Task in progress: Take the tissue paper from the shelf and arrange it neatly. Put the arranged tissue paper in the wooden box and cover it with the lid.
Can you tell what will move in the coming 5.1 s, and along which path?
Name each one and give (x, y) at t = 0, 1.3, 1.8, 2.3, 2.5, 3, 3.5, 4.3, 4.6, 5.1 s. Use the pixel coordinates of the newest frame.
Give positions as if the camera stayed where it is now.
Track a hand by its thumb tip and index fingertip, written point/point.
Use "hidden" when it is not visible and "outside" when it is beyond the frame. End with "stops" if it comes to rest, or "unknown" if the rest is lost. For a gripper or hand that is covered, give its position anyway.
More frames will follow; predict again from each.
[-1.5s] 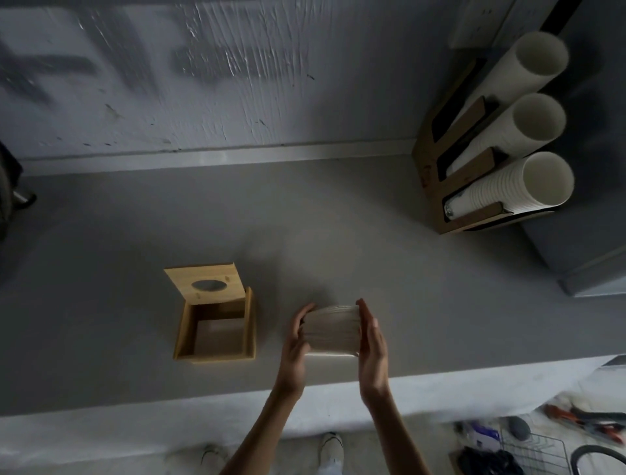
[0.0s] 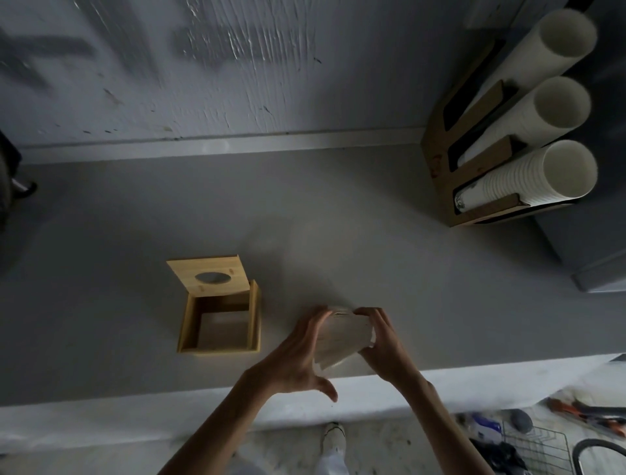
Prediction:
stack of white tissues: (342, 337) (334, 321) (333, 325) (336, 329) (336, 330) (337, 332) (340, 330) (339, 336) (334, 340) (207, 381)
single folded white tissue: hidden hidden hidden (307, 297) (326, 257) (334, 311) hidden hidden hidden hidden
left hand: (343, 395)/(331, 308) (320, 334)/(312, 296) (306, 320)/(306, 316) (277, 291)/(274, 283) (296, 257)/(297, 256) (322, 306)/(321, 309) (335, 354)/(325, 306) (329, 347)/(319, 313) (329, 362)/(316, 325) (180, 383)/(198, 373)
right hand: (352, 348)/(355, 317) (342, 344)/(349, 302) (344, 345)/(345, 307) (349, 345)/(350, 316) (348, 347)/(348, 318) (350, 345)/(347, 313) (346, 347)/(366, 297) (345, 356)/(355, 321) (348, 360)/(357, 319) (225, 389)/(241, 370)

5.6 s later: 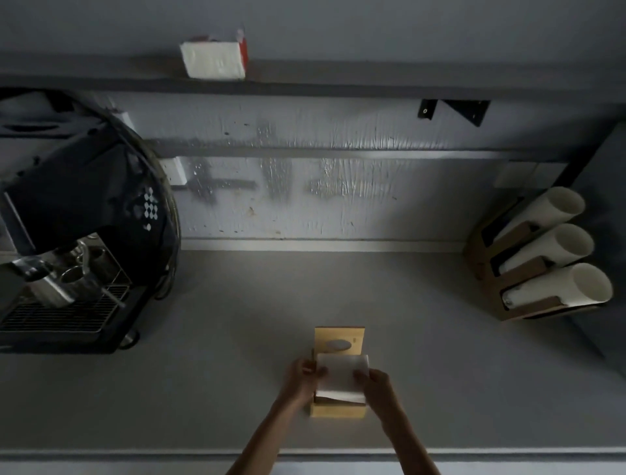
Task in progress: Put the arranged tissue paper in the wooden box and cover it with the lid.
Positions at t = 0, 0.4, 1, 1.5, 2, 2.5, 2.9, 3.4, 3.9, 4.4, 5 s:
stack of white tissues: (341, 377) (341, 377) (340, 383) (340, 383) (337, 384) (330, 392) (342, 389) (337, 388) (338, 387) stops
left hand: (328, 373)/(321, 376) (327, 367)/(320, 367) (323, 374)/(317, 369) (328, 369)/(323, 372) (314, 378)/(315, 367) (318, 368)/(315, 370) (327, 391)/(317, 376) (333, 412)/(308, 374) (333, 409)/(314, 381) (336, 412)/(317, 381) (329, 398)/(327, 380)
right hand: (355, 378)/(353, 387) (356, 371)/(365, 367) (363, 378)/(364, 371) (354, 385)/(363, 370) (357, 387)/(356, 360) (325, 376)/(325, 374) (324, 399)/(329, 382) (314, 374)/(323, 375) (326, 377)/(324, 379) (328, 381)/(323, 366) (339, 402)/(343, 375)

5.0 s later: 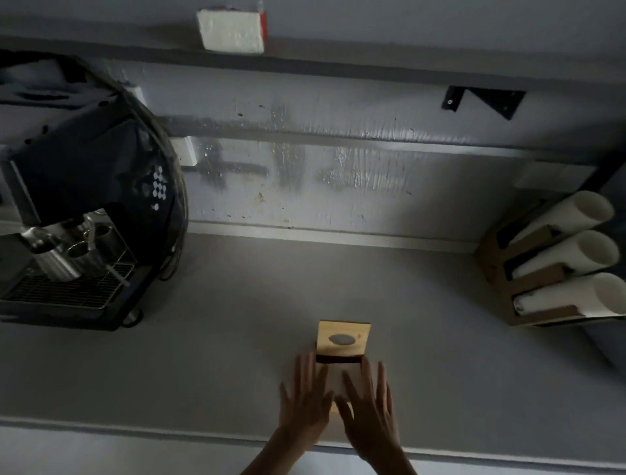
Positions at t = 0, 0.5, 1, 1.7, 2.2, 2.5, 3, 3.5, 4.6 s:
wooden tissue box with lid: (340, 375) (340, 375) (341, 380) (341, 373) (340, 371) (339, 370) (341, 369) (412, 359) (419, 256)
left hand: (329, 392)/(328, 374) (333, 401)/(321, 373) (320, 367)/(310, 362) (310, 314)/(313, 310) (325, 370)/(313, 346) (323, 383)/(313, 363) (324, 383)/(326, 363) (400, 389)/(387, 346) (405, 268)/(397, 255)
right hand: (339, 397)/(344, 370) (342, 396)/(362, 372) (387, 378)/(367, 375) (402, 332)/(379, 325) (356, 389)/(366, 352) (357, 387)/(363, 360) (358, 392)/(357, 369) (418, 391)/(428, 356) (425, 273)/(432, 253)

